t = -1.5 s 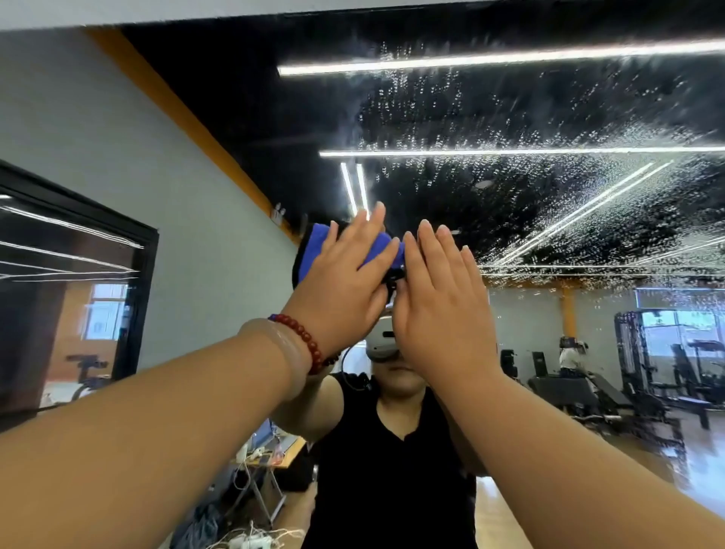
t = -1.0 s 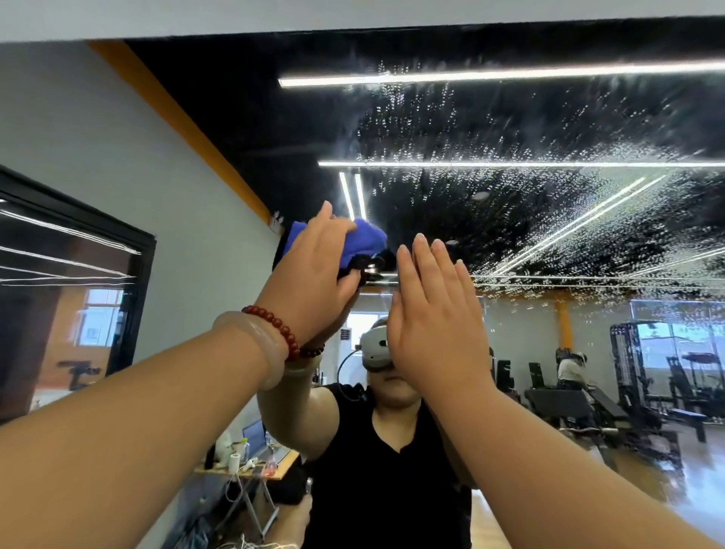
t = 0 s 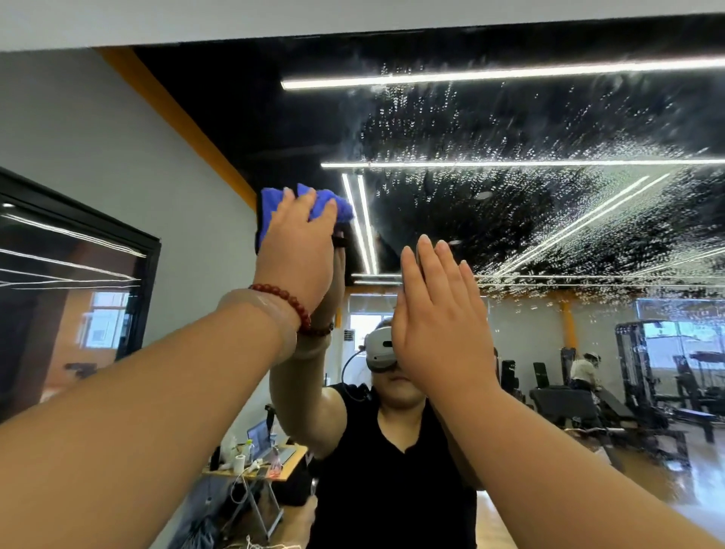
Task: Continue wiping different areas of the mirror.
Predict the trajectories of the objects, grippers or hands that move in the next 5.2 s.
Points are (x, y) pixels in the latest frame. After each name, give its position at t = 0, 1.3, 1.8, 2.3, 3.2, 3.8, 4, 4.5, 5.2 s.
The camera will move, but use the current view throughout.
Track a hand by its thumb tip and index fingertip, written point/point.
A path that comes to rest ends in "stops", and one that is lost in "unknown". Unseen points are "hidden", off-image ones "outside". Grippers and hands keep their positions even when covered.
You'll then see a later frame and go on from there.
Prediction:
blue cleaning cloth with black trim: (301, 213) (313, 187) (301, 146) (339, 178) (303, 132) (341, 140) (309, 106) (320, 102) (330, 92)
left hand: (319, 223)/(322, 184) (318, 214)/(327, 193) (311, 165)/(321, 164) (348, 214)/(359, 197) (309, 146)/(321, 116) (350, 180)/(359, 172) (317, 115)/(333, 91) (336, 99)/(351, 87) (334, 110)/(350, 98)
right hand: (405, 290)/(415, 249) (382, 209)/(391, 173) (382, 208)/(405, 170) (381, 208)/(405, 171) (380, 208)/(405, 174) (382, 143)/(400, 104) (390, 144)/(402, 105) stops

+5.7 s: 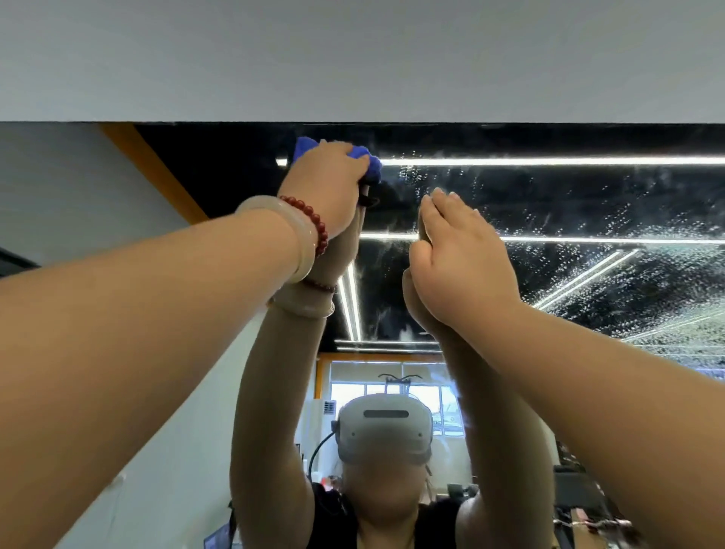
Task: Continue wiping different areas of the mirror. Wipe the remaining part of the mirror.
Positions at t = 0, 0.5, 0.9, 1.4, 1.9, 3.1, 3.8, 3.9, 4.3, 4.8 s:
blue cleaning cloth with black trim: (336, 158) (359, 141) (394, 142) (407, 134) (420, 138) (410, 164) (387, 172) (370, 164) (387, 188) (387, 167)
left hand: (353, 164)/(363, 151) (404, 174)/(393, 145) (398, 159)/(424, 141) (411, 149)/(436, 122) (421, 161)/(448, 131) (408, 183)/(437, 151) (391, 192)/(418, 167) (369, 181)/(397, 155) (389, 202)/(431, 177) (399, 182)/(430, 155)
right hand: (422, 238)/(425, 193) (446, 189)/(451, 162) (443, 191)/(453, 155) (442, 194)/(455, 157) (446, 192)/(457, 163) (450, 194)/(464, 158) (448, 195)/(459, 160) (447, 194)/(458, 160) (447, 192)/(458, 158) (446, 195)/(454, 171)

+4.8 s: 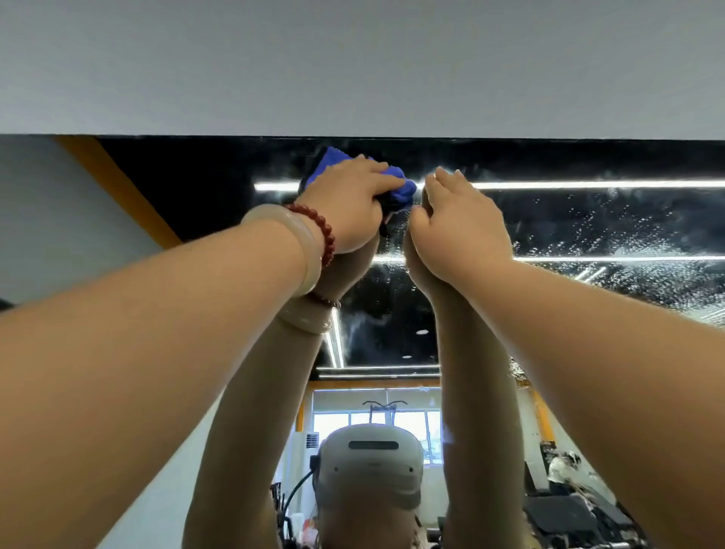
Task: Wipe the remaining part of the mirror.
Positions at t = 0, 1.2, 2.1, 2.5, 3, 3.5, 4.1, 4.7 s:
blue cleaning cloth with black trim: (360, 179) (351, 179) (395, 220) (396, 222) (383, 236) (326, 215) (395, 244) (354, 255)
left hand: (372, 193)/(403, 167) (356, 196)/(378, 163) (401, 245)/(423, 203) (403, 239)/(427, 197) (384, 257)/(411, 218) (336, 235)/(350, 197) (396, 274)/(428, 226) (358, 280)/(381, 237)
right hand: (420, 204)/(427, 182) (416, 222)/(431, 171) (429, 250)/(448, 188) (442, 265)/(465, 209) (445, 265)/(466, 210) (446, 265)/(466, 210) (456, 264)/(465, 213) (481, 289)/(469, 254)

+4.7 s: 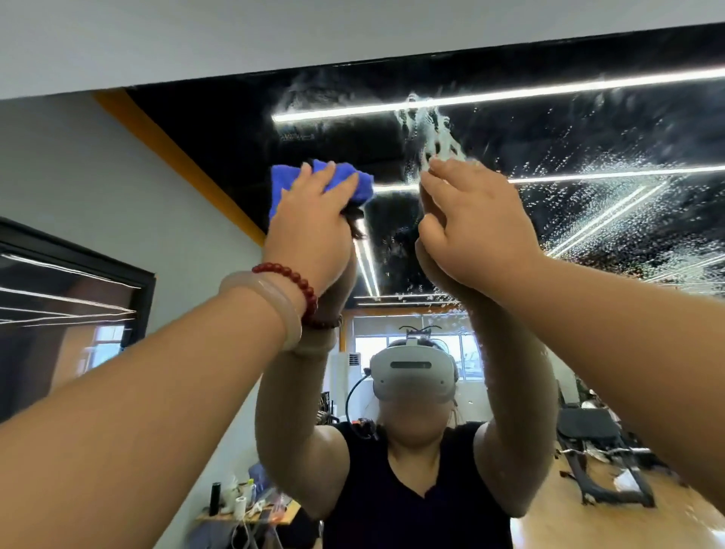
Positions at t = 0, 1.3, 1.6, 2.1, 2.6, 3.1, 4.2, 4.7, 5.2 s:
blue cleaning cloth with black trim: (321, 188) (348, 234) (401, 287) (448, 312) (425, 282) (451, 239) (430, 274) (461, 250) (465, 264)
left hand: (324, 211)/(347, 169) (352, 263)/(375, 219) (410, 326)/(432, 281) (468, 349)/(454, 254) (384, 316)/(371, 256) (381, 321)/(369, 259) (374, 329)/(367, 260) stops
right hand: (431, 214)/(430, 181) (457, 272)/(465, 215) (467, 276)/(465, 222) (463, 351)/(443, 295) (414, 359)/(398, 302) (416, 293)/(421, 238) (401, 338)/(393, 280) (426, 308)/(421, 248) (415, 319)/(421, 259)

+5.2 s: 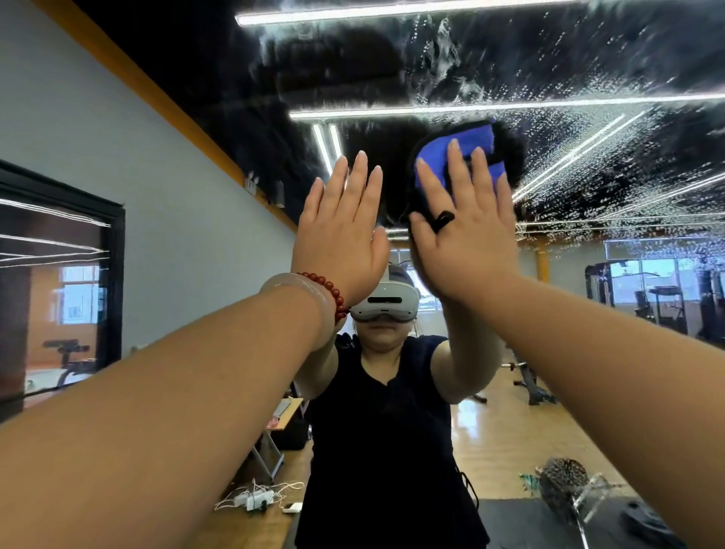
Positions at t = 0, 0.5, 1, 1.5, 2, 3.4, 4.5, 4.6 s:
blue cleaning cloth with black trim: (458, 165) (441, 184) (440, 151) (477, 71) (430, 79) outside outside outside
left hand: (376, 225)/(372, 166) (378, 220)/(374, 164) (387, 168)/(376, 110) (387, 167)/(376, 111) (388, 166)/(377, 114) (324, 65)/(300, 9) (305, 47)/outside (305, 48)/outside
right hand: (412, 215)/(418, 163) (409, 239)/(403, 190) (430, 211)/(411, 166) (438, 109)/(442, 59) (396, 126)/(393, 73) (365, 34)/outside (288, 15)/outside outside

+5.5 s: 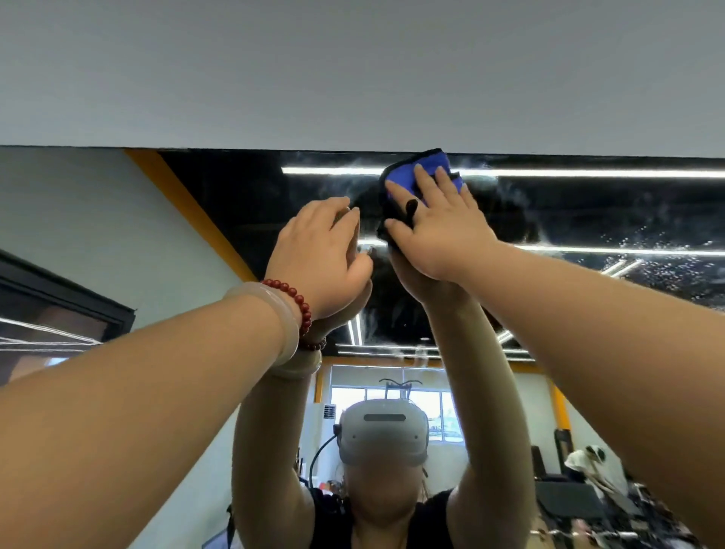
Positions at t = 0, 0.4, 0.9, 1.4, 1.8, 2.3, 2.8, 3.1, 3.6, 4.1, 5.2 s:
blue cleaning cloth with black trim: (420, 182) (399, 248) (444, 258) (478, 288) (529, 305) (499, 338) (499, 390) (593, 351) (608, 396) (637, 401) (605, 275)
left hand: (367, 250)/(356, 206) (347, 300)/(345, 247) (348, 342)/(351, 278) (363, 351)/(352, 290) (366, 372)/(360, 312) (392, 381)/(361, 317) (451, 436)/(429, 359) (458, 438)/(428, 361) (570, 465)/(531, 381) (597, 440)/(544, 355) (552, 323)/(532, 265)
right hand: (393, 216)/(395, 175) (371, 292)/(361, 239) (404, 297)/(406, 244) (435, 327)/(437, 268) (482, 333)/(485, 282) (455, 397)/(446, 331) (475, 471)/(450, 396) (550, 400)/(537, 333) (575, 463)/(552, 385) (609, 475)/(581, 399) (575, 319)/(557, 271)

